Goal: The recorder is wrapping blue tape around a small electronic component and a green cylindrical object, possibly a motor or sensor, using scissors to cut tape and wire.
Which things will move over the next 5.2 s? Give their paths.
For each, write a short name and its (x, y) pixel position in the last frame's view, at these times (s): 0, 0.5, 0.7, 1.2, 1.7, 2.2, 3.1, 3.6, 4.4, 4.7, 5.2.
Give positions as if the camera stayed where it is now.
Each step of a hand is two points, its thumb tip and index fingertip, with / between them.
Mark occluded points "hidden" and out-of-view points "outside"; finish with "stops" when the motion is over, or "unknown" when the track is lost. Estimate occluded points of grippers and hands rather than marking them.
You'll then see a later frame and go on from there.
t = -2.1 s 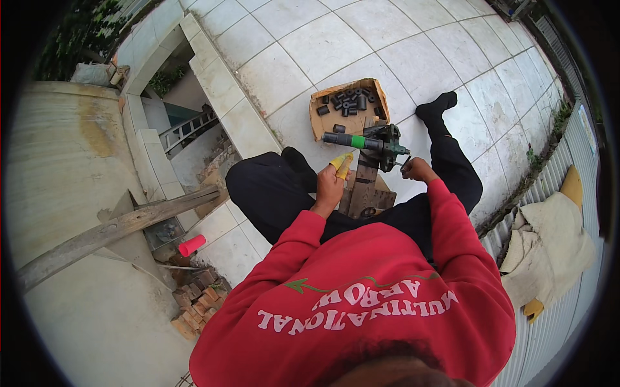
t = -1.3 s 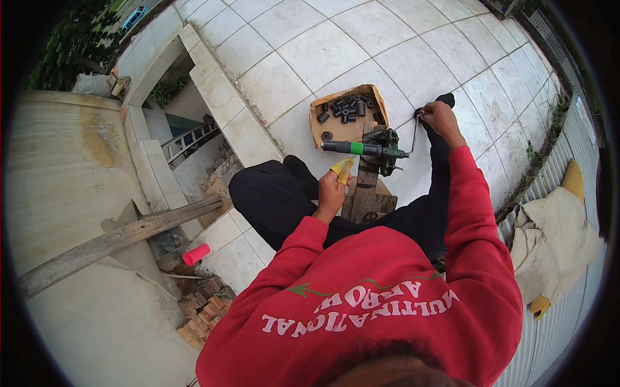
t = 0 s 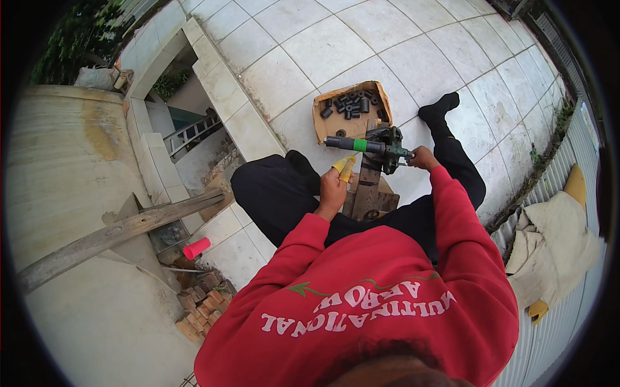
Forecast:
metal crank handle with brass grip: (409, 160) (418, 122) (425, 123) (427, 171) (408, 181) (413, 144) (422, 176) (410, 183) (409, 169) (409, 167) (413, 157)
right hand: (408, 165)/(408, 160) (425, 116)/(425, 110) (435, 117)/(435, 111) (437, 182)/(436, 179) (408, 197)/(410, 194) (414, 143)/(414, 138) (431, 189)/(433, 186) (409, 199)/(410, 194) (405, 183)/(405, 180) (405, 180)/(404, 176) (407, 162)/(408, 159)

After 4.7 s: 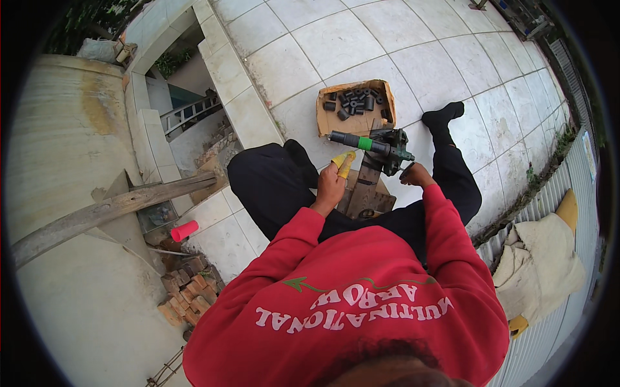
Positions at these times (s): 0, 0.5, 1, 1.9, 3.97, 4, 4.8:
metal crank handle with brass grip: (406, 169) (411, 160) (415, 146) (430, 127) (437, 170) stops
black plastic spool: (343, 114) (343, 114) (343, 114) hidden (375, 153) (375, 153) (365, 157)
left hand: (342, 169)/(342, 166) (341, 169)/(342, 162) (343, 168)/(345, 160) (344, 162)/(345, 157) (345, 135)/(354, 132) stops
right hand: (401, 182)/(401, 178) (405, 164)/(406, 161) (414, 144)/(414, 140) (435, 121)/(435, 115) (359, 165)/(376, 151) (360, 164)/(376, 150) (352, 166)/(349, 151)

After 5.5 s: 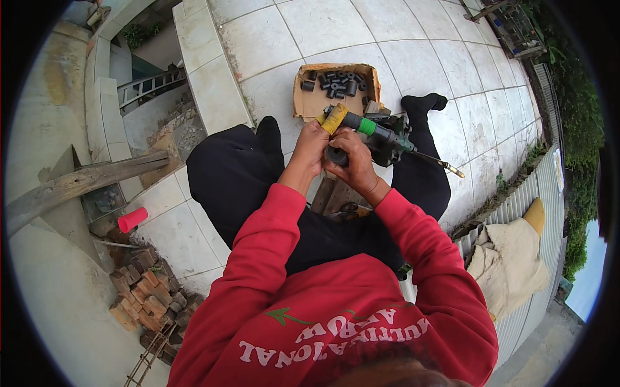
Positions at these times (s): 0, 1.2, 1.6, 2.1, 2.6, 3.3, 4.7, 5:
black plastic spool: (336, 156) (332, 146) (331, 148) (336, 149) (335, 149) (334, 148) (325, 37) (334, 54)
black-handled scissors: (346, 210) (343, 210) (353, 200) (374, 164) (370, 147) (373, 143) (390, 67) (377, 81)
left hand: (339, 117)/(343, 117) (320, 126)/(332, 126) (320, 132)/(328, 128) (323, 133)/(330, 130) (323, 132)/(331, 132) (322, 132)/(329, 131) (296, 17)/(330, 20) (316, 30)/(342, 37)
right hand: (324, 162)/(333, 144) (354, 217)/(350, 205) (365, 212)/(364, 198) (385, 175)/(378, 170) (372, 155)/(371, 155) (374, 150)/(369, 151) (390, 103)/(392, 71) (380, 111)/(385, 78)

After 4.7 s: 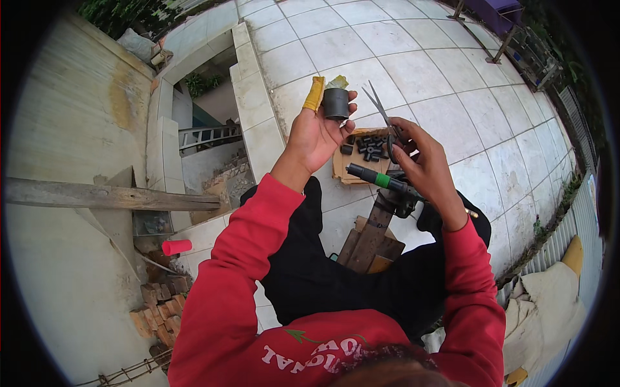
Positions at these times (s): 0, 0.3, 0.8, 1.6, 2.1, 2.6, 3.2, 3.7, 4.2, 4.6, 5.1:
black plastic spool: (336, 104) (352, 113) (358, 127) (355, 133) (350, 129) (357, 132) (350, 123) (358, 125) (359, 164) stops
black-handled scissors: (387, 123) (381, 138) (374, 143) (366, 144) (360, 147) (362, 145) (390, 127) (444, 121) (443, 122) (375, 215) (365, 248)
left hand: (315, 88)/(342, 88) (333, 98)/(356, 102) (335, 108)/(358, 117) (331, 113)/(353, 132) (321, 117)/(341, 125) (330, 121)/(344, 127) (327, 115)/(333, 117) (351, 130)/(352, 121) (355, 113)/(350, 102) (337, 100)/(339, 93) (347, 114)/(349, 106)
right hand: (394, 155)/(393, 126) (389, 163)/(391, 133) (386, 166)/(386, 139) (379, 166)/(375, 141) (368, 172)/(369, 146) (370, 168)/(369, 143) (389, 159)/(388, 139) (438, 134)/(436, 117) (438, 138)/(448, 136) (385, 235)/(394, 230) (371, 260)/(377, 247)

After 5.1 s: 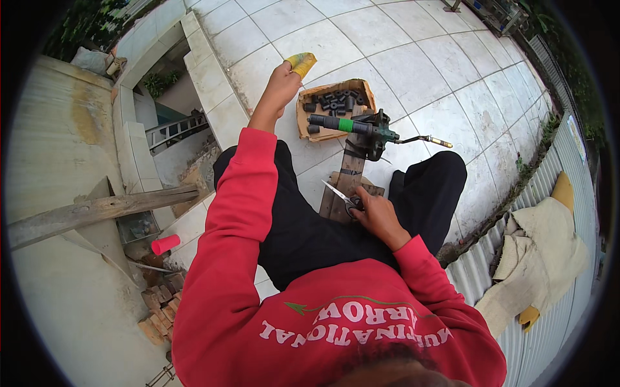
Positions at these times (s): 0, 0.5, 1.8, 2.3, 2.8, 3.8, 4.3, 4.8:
black-handled scissors: (345, 199) (341, 177) (347, 207) stops
spool of blue thread: hidden hidden (414, 247) (422, 239) (413, 247) (464, 202) (359, 189) (330, 205)
left hand: (301, 71)/(302, 64) (316, 109)/(315, 111) (220, 144)/(221, 137) (222, 140)/(215, 135) (225, 138)/(217, 133) (239, 133)/(230, 116) (369, 217)/(360, 176) (347, 226)/(339, 179)
right hand: (353, 211)/(357, 196) (351, 192)/(354, 173) (450, 215)/(448, 212) (412, 243)/(416, 242) (400, 249)/(410, 249) (445, 221)/(452, 219) (369, 213)/(374, 198) (366, 209)/(351, 195)

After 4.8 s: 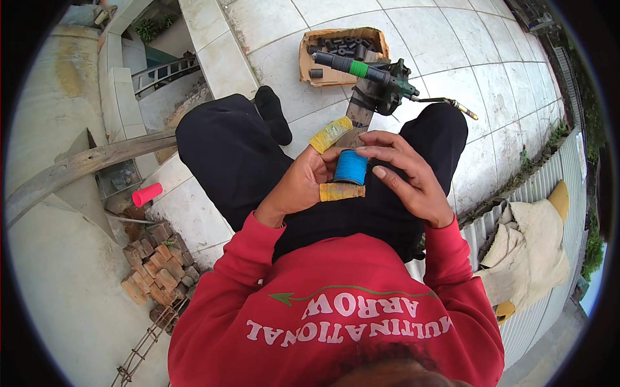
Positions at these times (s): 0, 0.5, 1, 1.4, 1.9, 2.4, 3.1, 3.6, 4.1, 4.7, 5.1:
spool of blue thread: (351, 167) (343, 173) (314, 125) (297, 42) hidden hidden hidden hidden (316, 60) (340, 53) hidden
left hand: (352, 187)/(347, 130) (345, 195)/(346, 136) (304, 116)/(318, 118) (285, 37)/(297, 42) (321, 29)/(315, 20) (316, 34)/(321, 15) (301, 52)/(304, 42) (305, 45)/(303, 34) (325, 49)/(333, 45) (313, 82)/(304, 72) (312, 79)/(303, 68)
right hand: (378, 172)/(363, 152) (364, 174)/(360, 166) (346, 133)/(347, 126) (311, 24)/(315, 21) (326, 19)/(329, 21) (333, 15)/(333, 17) (302, 76)/(314, 61) (309, 77)/(308, 73) (329, 72)/(329, 73) (329, 77)/(328, 73) (325, 83)/(324, 75)

